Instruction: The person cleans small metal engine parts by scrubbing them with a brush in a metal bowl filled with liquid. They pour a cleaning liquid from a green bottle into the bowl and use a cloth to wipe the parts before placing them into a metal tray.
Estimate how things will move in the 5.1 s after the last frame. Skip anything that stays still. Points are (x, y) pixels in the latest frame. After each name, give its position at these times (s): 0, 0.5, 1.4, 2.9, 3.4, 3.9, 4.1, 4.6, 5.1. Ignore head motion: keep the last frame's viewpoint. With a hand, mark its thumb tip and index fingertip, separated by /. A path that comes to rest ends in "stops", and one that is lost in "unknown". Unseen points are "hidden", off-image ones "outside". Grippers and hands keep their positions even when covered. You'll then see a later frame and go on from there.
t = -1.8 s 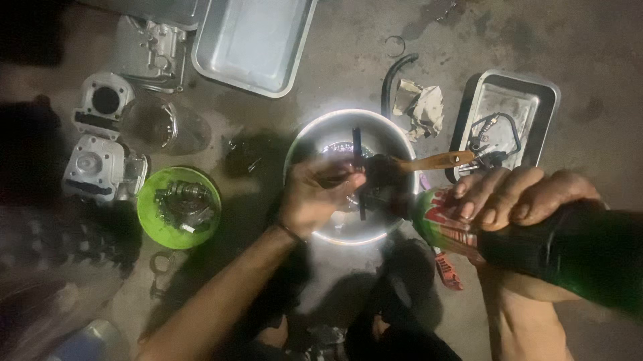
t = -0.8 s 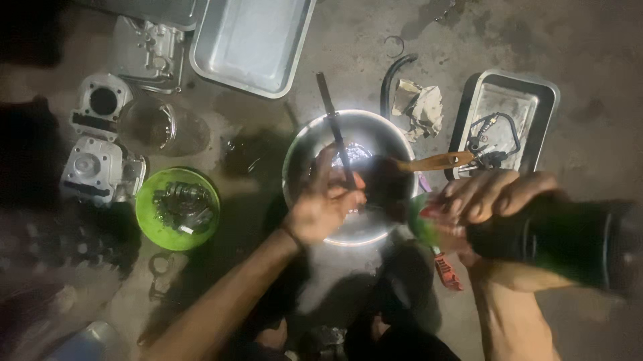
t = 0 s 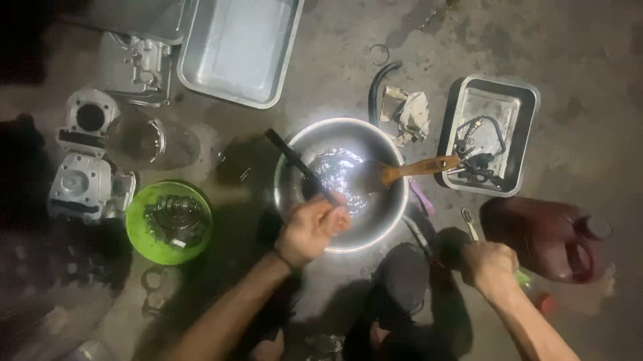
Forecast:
green plastic bottle with red cap: (504, 273) (486, 268) stops
long black guide rail: (301, 168) (333, 176) (378, 116) (384, 150) (396, 153) (447, 218) (382, 281) (490, 177) (468, 159)
dirty white cloth: (408, 114) (408, 114) (438, 135) (342, 206) (359, 204) (329, 210) (341, 227) (331, 238) (314, 208)
left hand: (343, 207)/(347, 220) (350, 213)/(349, 223) (365, 215)/(362, 209) (355, 240)/(343, 239) (363, 220)/(363, 225) (323, 210)/(323, 231) (344, 220)/(351, 202) (333, 210)/(334, 238) (325, 197)/(325, 212)
right hand: (478, 270)/(486, 265) (451, 259)/(465, 255) (455, 124)/(475, 105) (359, 205)/(352, 222) (393, 176)/(385, 171) (453, 155)/(437, 172) (361, 249)/(353, 252) (492, 144)/(503, 155) (425, 105)/(423, 101)

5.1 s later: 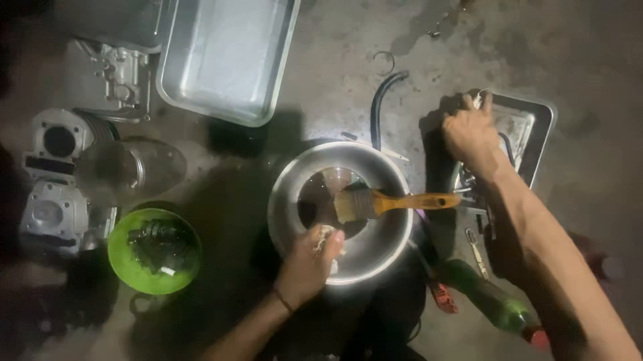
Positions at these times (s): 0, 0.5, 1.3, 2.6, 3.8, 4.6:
green plastic bottle with red cap: (489, 301) (489, 301) (489, 301) (517, 317) outside outside
dirty white cloth: (327, 246) (323, 246) hidden outside stops
tiny metal fitting: hidden hidden (469, 62) (370, 249) (372, 265) (379, 262)
left hand: (339, 235)/(337, 250) (336, 238)/(332, 255) (354, 355)/(349, 355) (383, 254)/(383, 244) (378, 261)/(382, 264) (373, 260)/(382, 254)
right hand: (452, 131)/(450, 124) (496, 35)/(495, 46) (455, 91)/(468, 70) (518, 303)/(508, 292) outside/(606, 356) outside

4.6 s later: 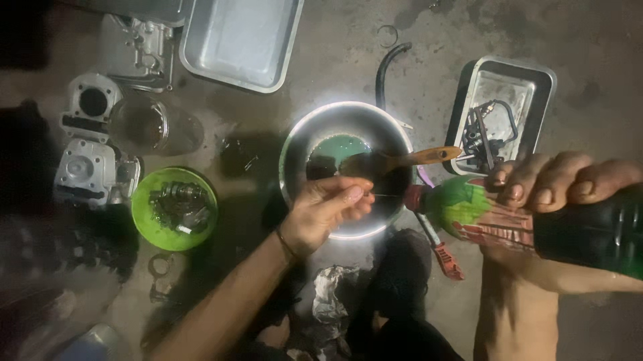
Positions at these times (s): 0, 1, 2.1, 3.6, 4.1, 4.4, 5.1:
green plastic bottle with red cap: (537, 223) (537, 223) (515, 246) (509, 250) stops
clear plastic jar: (156, 124) (156, 124) (156, 124) (156, 124) (155, 126) (190, 147) (396, 203)
tiny metal fitting: (366, 194) (368, 198) (348, 187) hidden hidden hidden hidden
left hand: (359, 191)/(368, 186) (364, 201)/(365, 190) (350, 197)/(353, 185) (196, 143)/(218, 162) (157, 146)/(183, 145) (197, 169)/(212, 173) (358, 229)/(343, 223)
right hand: outside/(578, 196) (638, 258)/(559, 196) (483, 240)/(492, 239) (494, 143)/(512, 159) (546, 116)/(547, 118) (500, 142)/(503, 131) (382, 225)/(412, 150)

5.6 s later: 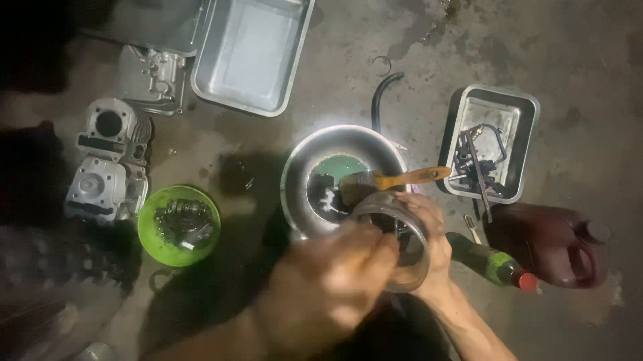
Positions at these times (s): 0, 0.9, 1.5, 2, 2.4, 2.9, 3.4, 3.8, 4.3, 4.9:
clear plastic jar: (390, 241) (411, 239) (426, 232) (443, 245) (421, 243) (399, 241) (393, 246) (382, 251) (411, 245) (406, 224)
flat metal lever with round stud: hidden (377, 250) (393, 245) (339, 205) hidden hidden hidden hidden hidden hidden
long thin metal bolt: hidden hidden (421, 222) (442, 237) (425, 239) hidden hidden hidden (376, 213) (346, 174)
dark toothed sprocket: hidden hidden hidden hidden hidden hidden hidden hidden (407, 230) (398, 214)
left hand: (379, 267)/(389, 252) (386, 259)/(388, 241) (375, 251)/(376, 242) (325, 208)/(331, 210) (356, 218)/(363, 205) (405, 264)/(402, 262) (403, 267)/(408, 263) (405, 264)/(417, 262) (367, 199)/(373, 193) (345, 180)/(342, 155)
right hand: (379, 256)/(408, 212) (399, 231)/(404, 224) (395, 256)/(444, 203) (425, 264)/(463, 215) (446, 245)/(440, 216) (423, 245)/(418, 223) (385, 278)/(410, 225) (369, 287)/(396, 226) (416, 240)/(419, 214) (387, 241)/(430, 197)

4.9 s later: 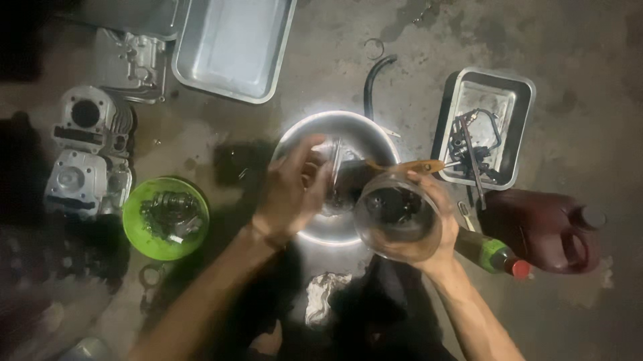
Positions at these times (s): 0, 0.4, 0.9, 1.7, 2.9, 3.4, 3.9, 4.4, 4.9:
clear plastic jar: (398, 217) (380, 210) (373, 216) (405, 223) (413, 231) (386, 233) (373, 236) (425, 238) (419, 239)
long thin metal bolt: (336, 165) (329, 177) stops
dark toothed sprocket: (390, 206) hidden hidden (349, 187) (334, 201) (327, 201) stops
small round metal part: hidden hidden hidden hidden hidden hidden hidden (341, 206) (323, 188)
left hand: (335, 171)/(331, 146) (421, 195)/(423, 185) (411, 205)/(413, 202) (337, 183)/(342, 189) (327, 183)/(328, 181) (379, 253)/(387, 234) (383, 264)/(386, 238) (338, 218)/(319, 212) (328, 194)/(328, 183)
right hand: (379, 234)/(423, 188) (357, 236)/(391, 181) (363, 240)/(390, 188) (388, 226)/(411, 193) (433, 217)/(413, 203) (378, 258)/(404, 207) (376, 253)/(392, 214) (415, 230)/(439, 204) (417, 207)/(428, 198)

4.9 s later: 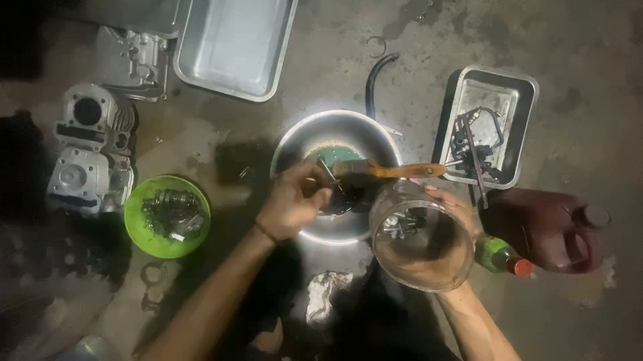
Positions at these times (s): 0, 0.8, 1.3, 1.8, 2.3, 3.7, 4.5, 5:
clear plastic jar: (421, 236) (387, 229) (352, 257) (349, 255) (369, 246) (419, 232) (396, 263) (400, 265)
small round metal part: (323, 185) (320, 169) stops
small dark metal part: hidden hidden hidden hidden hidden (339, 203) (321, 191) (326, 189)
left hand: (329, 190)/(329, 179) (380, 251)/(389, 242) (364, 276)/(370, 236) (364, 259)/(367, 235) (379, 256)/(375, 253) (325, 205)/(337, 185) (327, 195)/(330, 186) (335, 197)/(338, 183)
right hand: (419, 204)/(430, 195) (381, 247)/(411, 205) (353, 279)/(377, 229) (349, 277)/(375, 227) (369, 256)/(389, 220) (408, 219)/(431, 199) (402, 249)/(420, 221) (416, 243)/(421, 226)

